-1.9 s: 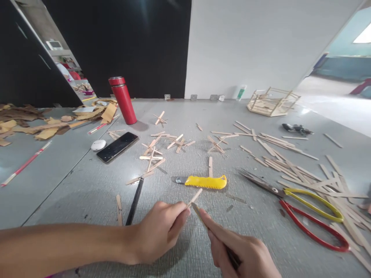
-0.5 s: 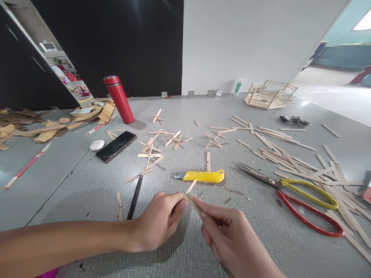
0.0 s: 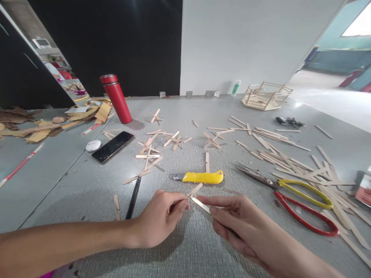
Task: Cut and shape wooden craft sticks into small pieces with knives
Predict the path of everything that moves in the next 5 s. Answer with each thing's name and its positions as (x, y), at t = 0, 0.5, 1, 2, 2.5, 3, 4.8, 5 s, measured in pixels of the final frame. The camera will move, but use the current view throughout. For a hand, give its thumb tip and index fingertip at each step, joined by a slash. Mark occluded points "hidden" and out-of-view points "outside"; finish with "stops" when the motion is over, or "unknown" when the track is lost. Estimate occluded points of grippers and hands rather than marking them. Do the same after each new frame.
wooden craft stick: (192, 192) (188, 188) (184, 182) (186, 183) (187, 185) (193, 195) (186, 185) (188, 186)
slim gold and black craft knife: (213, 215) (221, 219) (213, 217) (216, 221) (217, 223) (215, 230) (218, 223) (217, 222)
left hand: (191, 201)/(185, 218) (186, 197)/(183, 212) (185, 188)/(186, 203) (187, 192)/(180, 214) (188, 194)/(179, 216) (188, 205)/(178, 220) (187, 193)/(185, 209) (188, 195)/(185, 211)
right hand: (208, 202)/(195, 197) (226, 229)/(206, 196) (212, 221)/(196, 196) unknown

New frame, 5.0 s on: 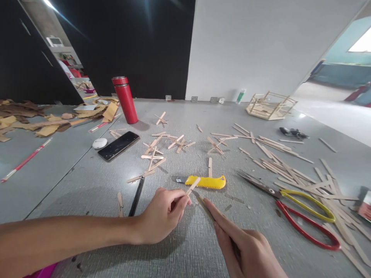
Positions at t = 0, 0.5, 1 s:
right hand: (215, 226)/(201, 200) (215, 227)/(202, 200) (209, 220)/(195, 200)

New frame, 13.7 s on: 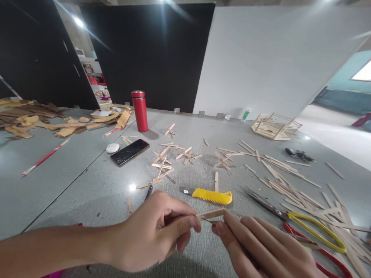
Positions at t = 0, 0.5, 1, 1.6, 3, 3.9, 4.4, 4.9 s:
wooden craft stick: (209, 215) (209, 217) (206, 221) (204, 210) (204, 219) (205, 212) (207, 216) (203, 208)
slim gold and black craft knife: (214, 223) (249, 230) (245, 227) (235, 233) hidden hidden hidden hidden
left hand: (203, 217)/(187, 244) (192, 220)/(184, 246) (194, 224)/(182, 254) (196, 214)/(183, 242) (202, 242)/(203, 239) (202, 236)/(212, 245) (197, 250)/(209, 235) (208, 226)/(214, 233)
right hand: (240, 254)/(217, 237) (219, 219)/(212, 212) (216, 220)/(210, 225) (237, 236)/(213, 227) unknown

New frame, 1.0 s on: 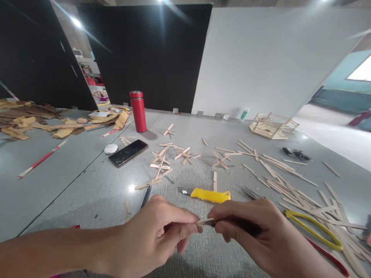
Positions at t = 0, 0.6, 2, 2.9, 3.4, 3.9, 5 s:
wooden craft stick: (204, 222) (203, 210) (202, 220) (203, 212) (205, 216) (202, 209) (211, 217)
slim gold and black craft knife: (242, 226) (233, 233) hidden hidden hidden hidden (270, 244)
left hand: (193, 224)/(180, 255) (194, 214)/(182, 243) (200, 242)/(201, 239) (200, 236)/(211, 245) (196, 250)/(207, 235) (206, 226)/(213, 233) (205, 218)/(202, 231)
right hand: (214, 220)/(208, 225) (235, 236)/(211, 227) unknown

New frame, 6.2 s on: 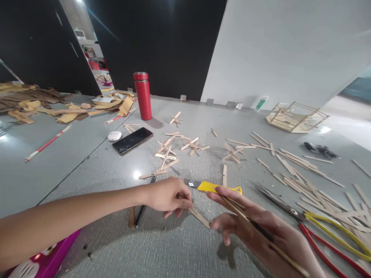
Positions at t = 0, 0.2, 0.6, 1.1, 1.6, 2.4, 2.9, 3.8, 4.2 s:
slim gold and black craft knife: (261, 231) (258, 228) (245, 230) (241, 229) (239, 236) (239, 223) stops
right hand: (244, 209)/(223, 191) (241, 211)/(217, 196) (200, 210)/(206, 218) (202, 198)/(205, 226) (199, 205)/(207, 228) (202, 196)/(205, 225) (203, 196)/(207, 223) (196, 202)/(207, 225) (199, 199)/(211, 225)

